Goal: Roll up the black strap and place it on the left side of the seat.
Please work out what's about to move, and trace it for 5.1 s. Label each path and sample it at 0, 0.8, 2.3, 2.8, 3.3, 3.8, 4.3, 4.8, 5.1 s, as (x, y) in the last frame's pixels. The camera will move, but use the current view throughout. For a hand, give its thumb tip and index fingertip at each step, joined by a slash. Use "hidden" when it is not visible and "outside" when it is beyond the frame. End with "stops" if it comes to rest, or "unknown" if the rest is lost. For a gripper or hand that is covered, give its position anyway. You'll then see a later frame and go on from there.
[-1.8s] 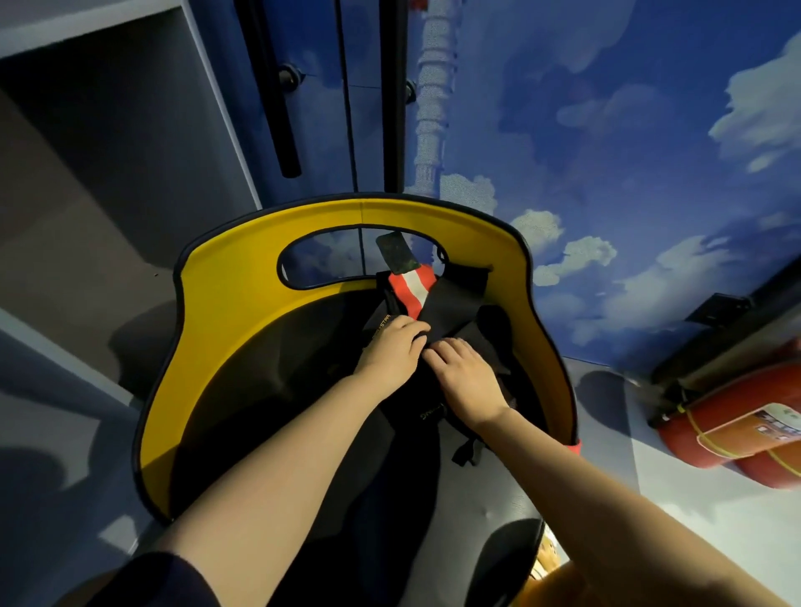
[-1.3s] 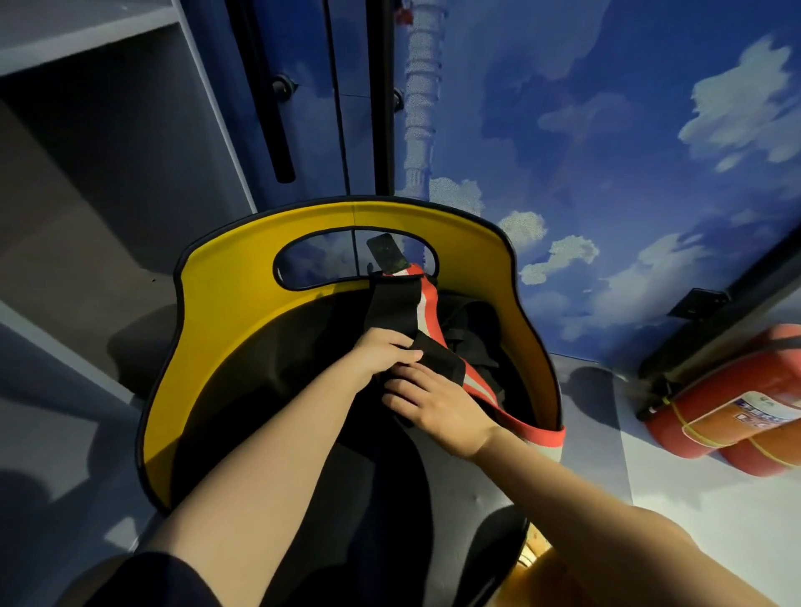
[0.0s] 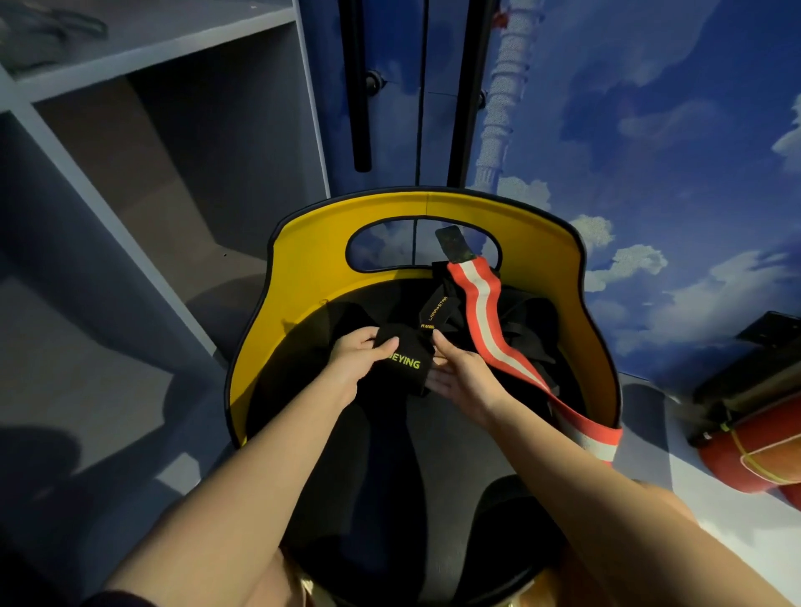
black XUEYING wrist strap: (403, 359) (390, 366) (383, 370) (388, 376) (382, 391) (385, 390) (395, 378) (401, 392) (399, 399)
left hand: (402, 344)/(397, 337) (386, 346)/(383, 336) (376, 353)/(369, 345) (370, 347)/(374, 343) (326, 326)/(335, 329) (335, 384)/(305, 375) (355, 384)/(357, 370) (360, 354)/(364, 349) (386, 364)/(369, 344)
right hand: (427, 339)/(414, 350) (415, 345)/(409, 358) (387, 373)/(394, 360) (388, 363)/(393, 371) (399, 402)/(400, 399) (409, 358)/(423, 379) (415, 370)/(406, 357) (420, 403)/(420, 394) (430, 402)/(413, 395)

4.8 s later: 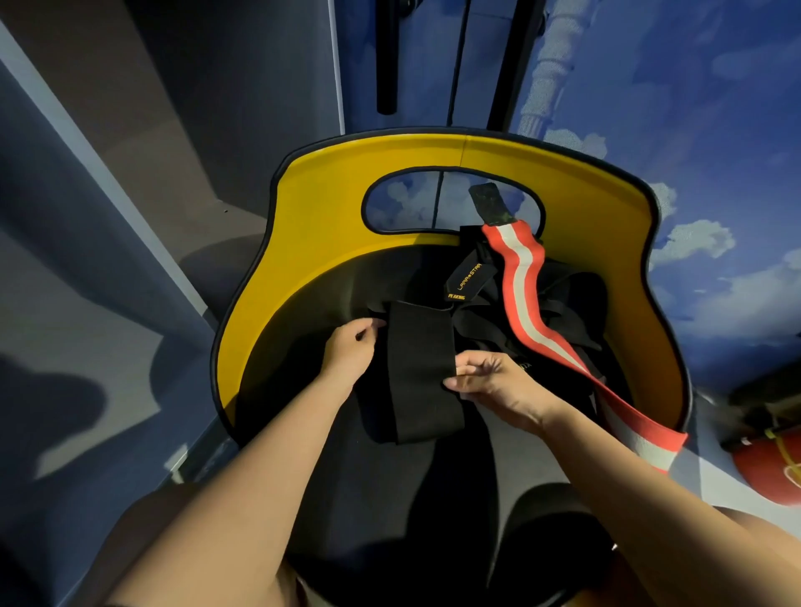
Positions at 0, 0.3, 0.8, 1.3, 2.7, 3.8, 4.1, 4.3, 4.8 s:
black XUEYING wrist strap: (421, 372) (419, 384) (403, 390) (407, 399) (405, 399) (425, 418) stops
black XUEYING wrist strap: (513, 365) (513, 365) (513, 365) (513, 365) (513, 365) (518, 367) (491, 370) (469, 377) (470, 384)
left hand: (374, 324)/(378, 319) (406, 337)/(386, 313) (362, 372)/(388, 344) (373, 390)/(409, 357) (416, 393)/(420, 341) (493, 360)/(475, 370) (455, 359)/(441, 357) (440, 364)/(437, 359) (436, 332)/(409, 332)
right hand: (445, 386)/(446, 376) (456, 385)/(436, 376) (437, 324)/(418, 342) (417, 423)/(414, 420) (435, 503)/(404, 481) (522, 363)/(519, 342) (531, 355)/(523, 341) (529, 355)/(522, 336) (491, 368)/(477, 326)

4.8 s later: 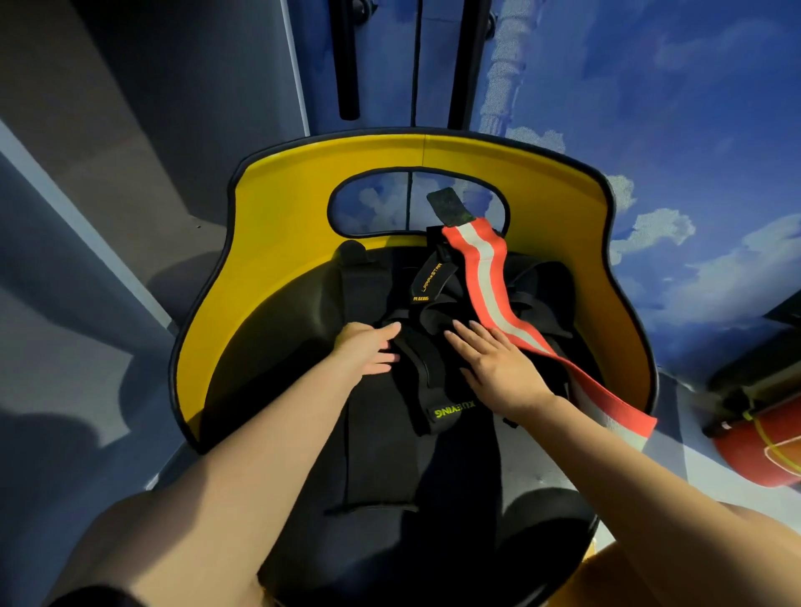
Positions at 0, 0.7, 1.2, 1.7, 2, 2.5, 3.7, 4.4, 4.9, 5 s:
black XUEYING wrist strap: (432, 375) (354, 356) (312, 321) (352, 334) (361, 332) (307, 359) (304, 384) (306, 393) (310, 361) (304, 364)
left hand: (403, 329)/(379, 332) (336, 322)/(337, 294) (289, 306)/(300, 289) (359, 332)/(363, 292) (340, 329)/(356, 329) (323, 336)/(322, 322) (315, 414)/(307, 400) (309, 368)/(301, 366) (297, 274)/(289, 270) (306, 277)/(297, 274)
right hand: (461, 362)/(445, 322) (492, 350)/(464, 315) (490, 356)/(466, 317) (461, 363)/(455, 327) (464, 365)/(456, 327) (448, 356)/(452, 325) (335, 422)/(334, 407) (332, 380)/(322, 380) (363, 354)/(366, 400) (343, 362)/(373, 402)

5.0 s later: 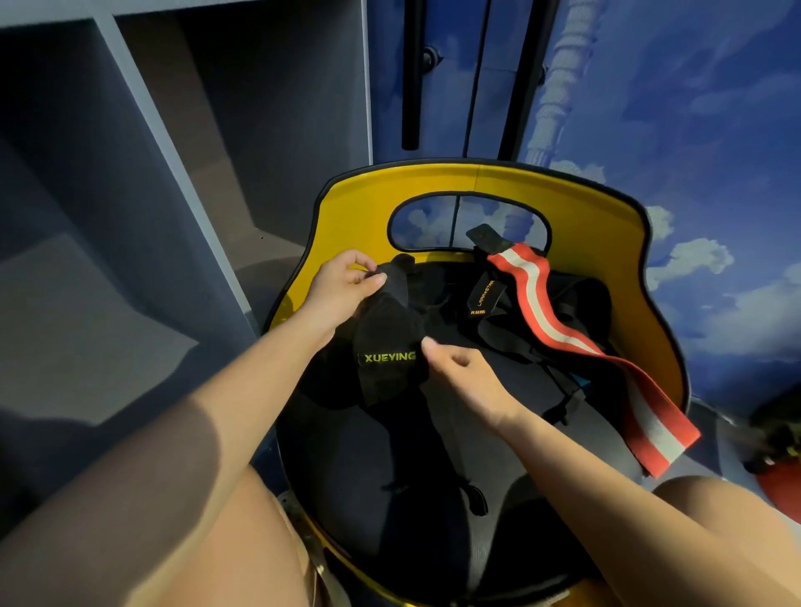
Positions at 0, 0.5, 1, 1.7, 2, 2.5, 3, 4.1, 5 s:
black XUEYING wrist strap: (388, 338) (414, 341) (415, 311) (411, 285) (416, 289) (422, 353) (419, 336) (417, 350) (423, 362)
left hand: (385, 274)/(381, 270) (424, 301)/(408, 288) (392, 282)/(398, 275) (401, 254)/(409, 251) (411, 240)/(411, 229) (403, 295)/(388, 292) (395, 289)/(381, 275) (392, 294)/(380, 286) (408, 342)/(408, 324)
right hand: (412, 344)/(433, 382) (425, 317)/(423, 298) (426, 298)/(439, 275) (434, 258)/(431, 262) (445, 231)/(446, 266) (430, 285)/(425, 296) (425, 275)/(428, 274) (421, 289)/(429, 287) (441, 342)/(444, 348)

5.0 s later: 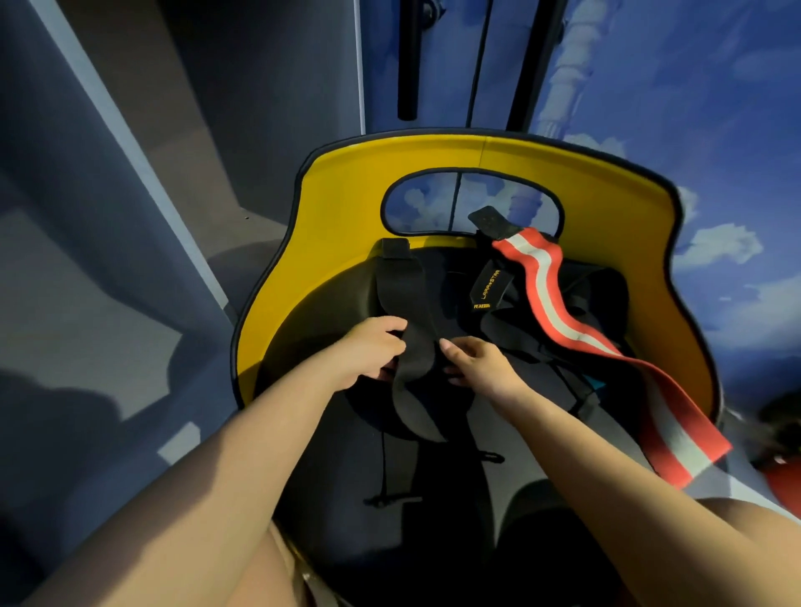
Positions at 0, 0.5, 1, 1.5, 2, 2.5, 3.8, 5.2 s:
black XUEYING wrist strap: (419, 363) (413, 375) (412, 388) (414, 403) (415, 426) (418, 426) (418, 423) (417, 418)
left hand: (402, 341)/(403, 319) (400, 355)/(391, 345) (388, 423)/(381, 406) (406, 493)/(392, 446) (411, 541)/(405, 502) (413, 542)/(404, 515) (421, 532)/(418, 495) (410, 505)/(407, 485)
right hand: (439, 340)/(442, 346) (440, 388)/(444, 388) (440, 428)/(451, 408) (429, 492)/(455, 446) (435, 526)/(461, 484) (452, 522)/(464, 501) (441, 508)/(447, 504) (439, 505)/(445, 485)

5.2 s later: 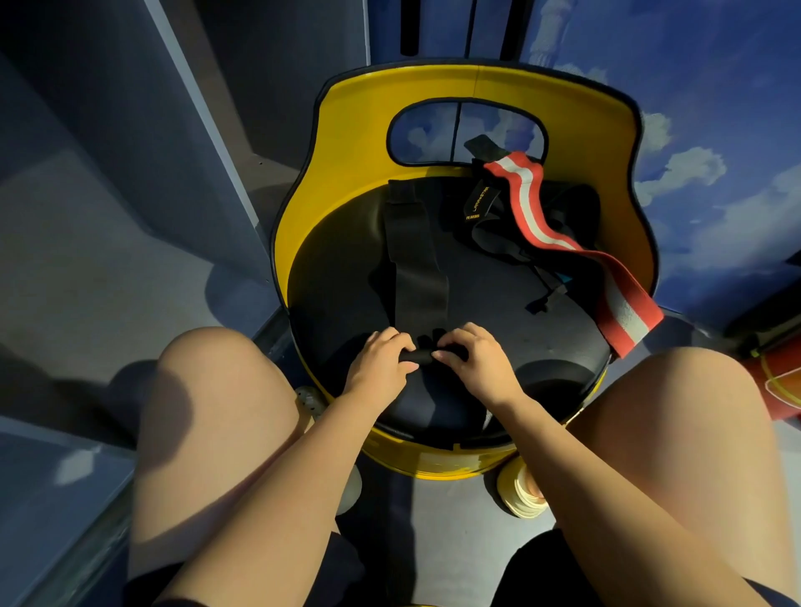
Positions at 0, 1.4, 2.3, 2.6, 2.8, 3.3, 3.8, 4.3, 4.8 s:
left hand: (413, 356)/(411, 345) (425, 367)/(423, 344) (431, 369)/(433, 349) (427, 367)/(431, 348) (428, 364)/(431, 345) (429, 358)/(428, 347) (423, 344)/(425, 339) (417, 330)/(407, 330) (408, 346)/(385, 319)
right hand: (434, 354)/(440, 343) (432, 359)/(427, 350) (431, 367)/(426, 353) (447, 309)/(453, 328) (427, 308)/(443, 321) (425, 309)/(435, 292) (427, 323)/(436, 300) (435, 346)/(445, 325) (432, 342)/(446, 328)

